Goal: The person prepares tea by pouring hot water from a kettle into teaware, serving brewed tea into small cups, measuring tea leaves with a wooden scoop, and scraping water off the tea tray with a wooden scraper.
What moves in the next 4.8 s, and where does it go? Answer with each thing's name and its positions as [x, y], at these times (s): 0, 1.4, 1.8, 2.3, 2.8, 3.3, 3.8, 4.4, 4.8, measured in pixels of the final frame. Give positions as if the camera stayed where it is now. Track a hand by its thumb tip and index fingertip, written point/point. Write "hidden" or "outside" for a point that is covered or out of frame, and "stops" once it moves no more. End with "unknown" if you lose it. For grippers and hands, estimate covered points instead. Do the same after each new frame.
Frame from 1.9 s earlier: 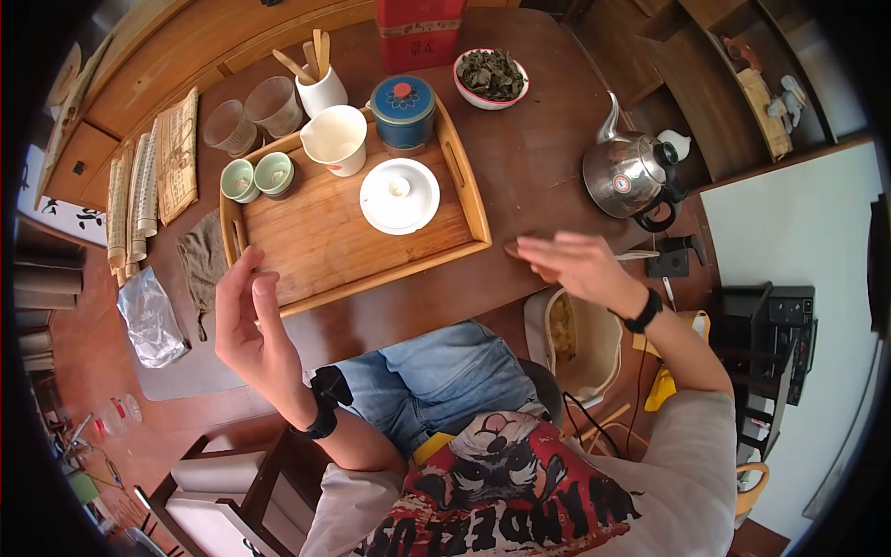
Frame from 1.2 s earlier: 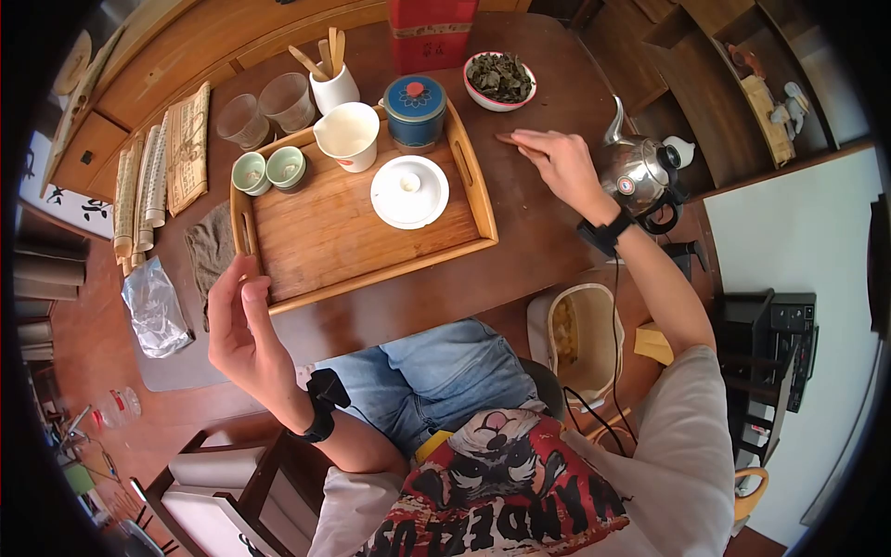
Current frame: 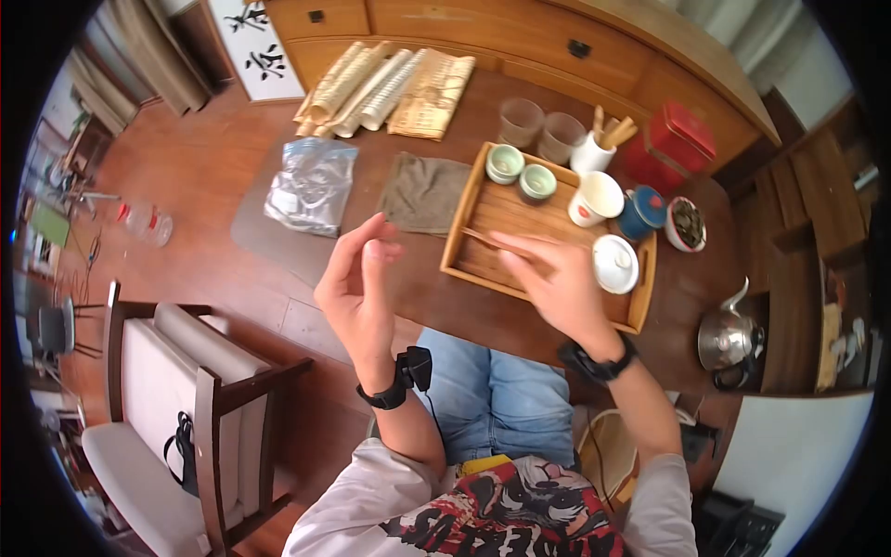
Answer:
wooden scraper: [487, 240] [502, 191] [572, 219] [613, 135] stops
steel gooseneck kettle: [728, 338] [728, 338] [728, 338] [728, 338] [728, 338] [730, 356] [728, 346] [693, 317] [696, 316]
left hand: [375, 240]/[380, 215] [436, 242]/[424, 204] [598, 225]/[595, 213] [612, 135]/[624, 132] [732, 305]/[755, 303] [741, 341]/[762, 337] [738, 327]/[764, 321] [693, 297]/[735, 289] [692, 309]/[732, 291]
right hand: [508, 261]/[500, 240] [530, 188]/[514, 182] [613, 278]/[615, 251] [654, 356]/[659, 338] [754, 385]/[754, 380] [753, 368]/[732, 366] [753, 351]/[737, 345] [728, 323]/[709, 316] [724, 328]/[707, 322]

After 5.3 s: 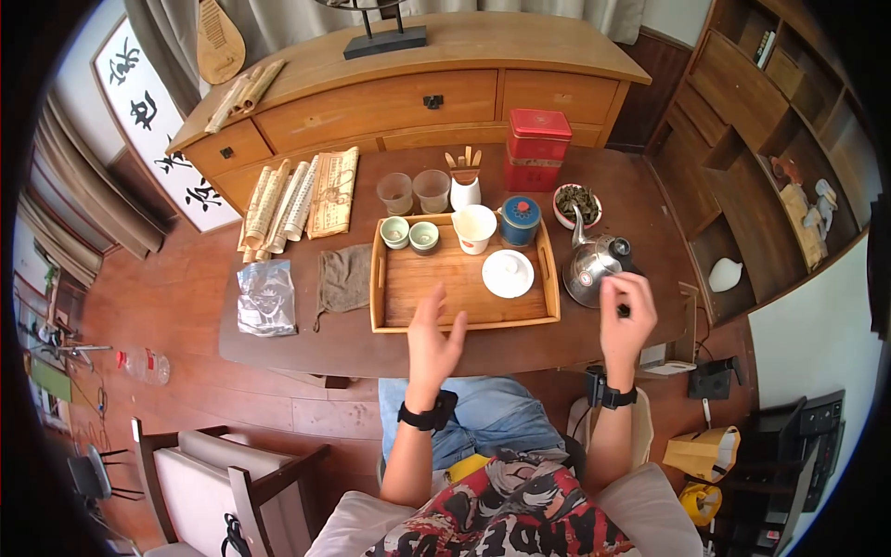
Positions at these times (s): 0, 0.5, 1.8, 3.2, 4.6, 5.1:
pale green teacup: [395, 230] [395, 231] [405, 304] stops
pale green teacup: [423, 235] [423, 235] [426, 237] [439, 301] stops
left hand: [462, 315]/[441, 283] [397, 260]/[378, 221] [401, 315]/[401, 285] [397, 321]/[403, 287] [402, 324]/[403, 290] [396, 284]/[389, 246]
right hand: [607, 284]/[609, 281] [422, 275]/[426, 234] [422, 247]/[424, 206] [438, 317]/[426, 268] [436, 317]/[432, 276] [430, 287]/[432, 245]

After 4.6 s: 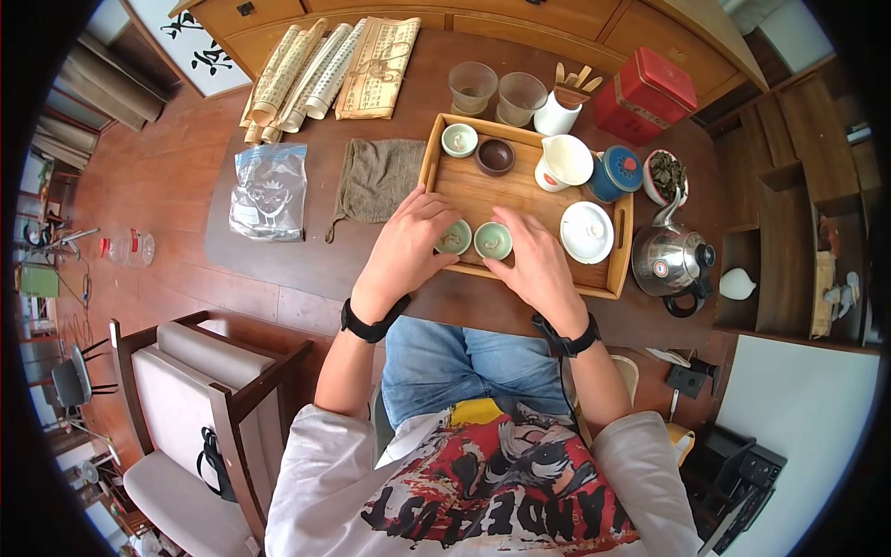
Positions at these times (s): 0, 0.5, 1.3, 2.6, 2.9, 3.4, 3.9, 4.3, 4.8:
pale green teacup: [459, 139] [459, 139] [461, 163] [464, 196] stops
dark brown teacup: [494, 156] [494, 156] [488, 183] [498, 202] [500, 203] stops
white spouted tea pitcher: [564, 163] [564, 163] [564, 163] [564, 163] [564, 163] [567, 163] [531, 154] [474, 139] [466, 138]
left hand: [447, 258]/[460, 217] [451, 207]/[455, 157] [452, 173]/[468, 145] [450, 213]/[475, 182] [450, 214]/[477, 185] [549, 188]/[572, 120] [527, 177]/[535, 107] [474, 159]/[463, 92] [468, 162]/[454, 99]
right hand: [491, 259]/[500, 209] [495, 223]/[513, 172] [495, 195]/[504, 151] [501, 223]/[507, 176] [502, 222]/[507, 177] [581, 184]/[603, 128] [558, 183]/[576, 121] [580, 216]/[591, 176] [595, 251]/[618, 213]

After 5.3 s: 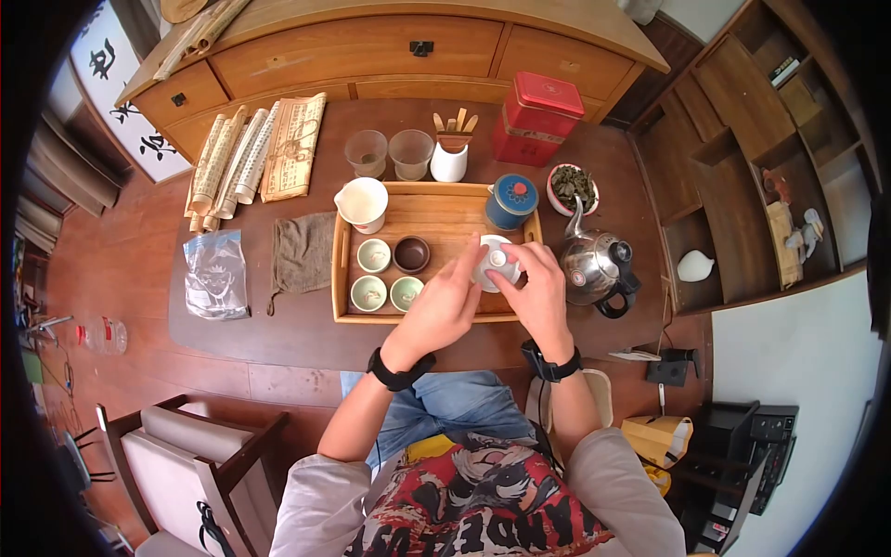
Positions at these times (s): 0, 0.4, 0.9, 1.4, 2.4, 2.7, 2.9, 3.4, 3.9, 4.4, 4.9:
white gaiwan lid: [496, 260] [498, 261] [469, 209] [441, 213] [403, 220] stops
blue jar lid with red knob: [515, 194] [515, 194] [515, 194] [515, 194] [515, 194] [524, 191] [521, 194] [474, 194] [460, 226] stops
left hand: [473, 288]/[474, 230] [481, 290]/[477, 232] [448, 230]/[445, 172] [413, 229]/[407, 189] [476, 219]/[471, 175] [515, 201]/[522, 163] [515, 198]/[524, 165] [472, 192]/[481, 160] [451, 220]/[459, 206] [454, 230]/[456, 212] [501, 296]/[484, 230]
right hand: [495, 275]/[505, 248] [494, 269]/[502, 249] [462, 213]/[469, 200] [417, 201]/[422, 200] [506, 170]/[506, 160] [528, 197]/[530, 179] [526, 201]/[526, 189] [494, 195]/[485, 185] [519, 239]/[512, 230] [523, 278]/[535, 249] [526, 287]/[535, 253]

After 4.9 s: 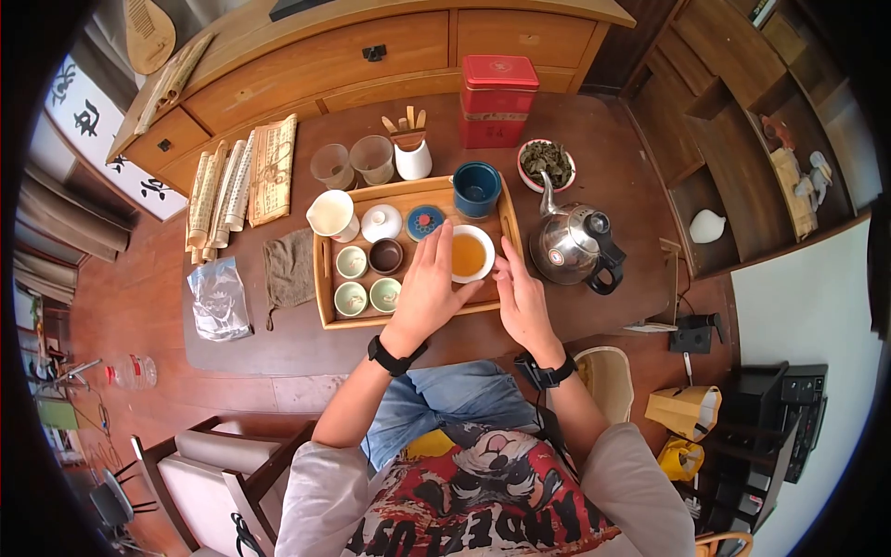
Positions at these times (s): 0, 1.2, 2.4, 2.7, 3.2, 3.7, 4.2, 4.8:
white gaiwan bowl: [468, 253] [467, 252] [457, 190] [456, 189] [464, 181] [489, 174] [488, 205] [487, 240]
left hand: [477, 286]/[448, 222] [475, 276]/[445, 219] [463, 215]/[444, 158] [462, 212]/[443, 153] [461, 202]/[455, 135] [469, 186]/[495, 130] [470, 172]/[524, 133] [496, 270]/[472, 193]
right hand: [501, 274]/[506, 237] [499, 281]/[503, 241] [467, 243]/[462, 205] [465, 246]/[460, 206] [462, 244]/[455, 206] [460, 234]/[460, 187] [448, 232]/[454, 175] [511, 278]/[493, 244]

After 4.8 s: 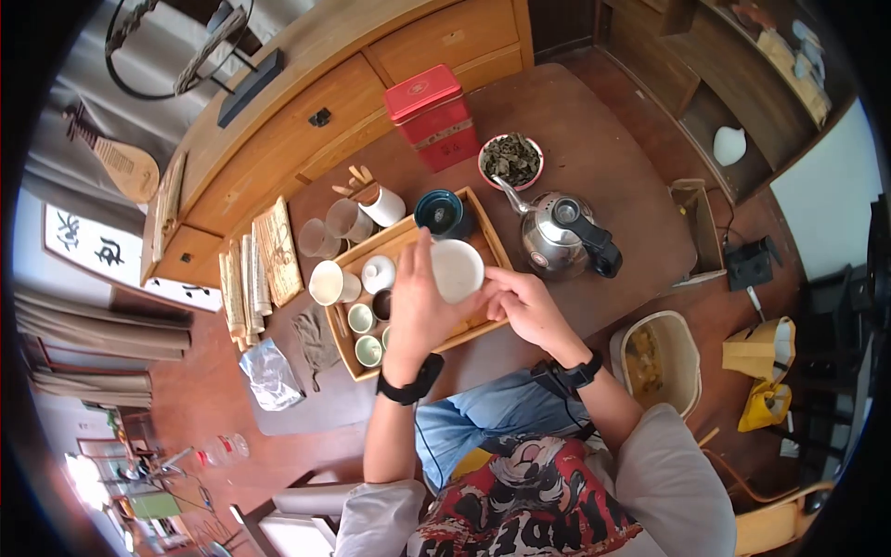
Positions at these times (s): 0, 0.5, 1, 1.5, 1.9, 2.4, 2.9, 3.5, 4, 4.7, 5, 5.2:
white gaiwan lid: [377, 274] [377, 274] [377, 274] [377, 274] [377, 274] [377, 274] [377, 274] [383, 269] [387, 258] [483, 281] [472, 286] [472, 286]
white gaiwan bowl: [454, 270] [472, 284] stops
blue jar lid with red knob: [410, 269] [410, 269] [422, 256] [424, 256] [420, 253] [436, 207] [445, 207] [434, 211] stops
left hand: [476, 294]/[425, 230] [495, 303]/[441, 257] [414, 267]/[411, 260] [412, 265]/[411, 259] [411, 262]/[408, 255] [418, 217]/[422, 214] [429, 216]/[431, 211] [373, 278]/[372, 272] [373, 268]/[376, 265] [472, 292]/[473, 283] [444, 253]/[415, 214] [438, 236]/[408, 193]
right hand: [500, 294]/[471, 267] [523, 295]/[501, 269] [481, 291]/[463, 272] [488, 294]/[471, 276] [477, 293]/[458, 277] [475, 246]/[466, 204] [480, 248]/[473, 207] [406, 320]/[392, 284] [432, 301]/[414, 273] [505, 278]/[493, 246] [470, 249]/[476, 198] [454, 237]/[465, 180]

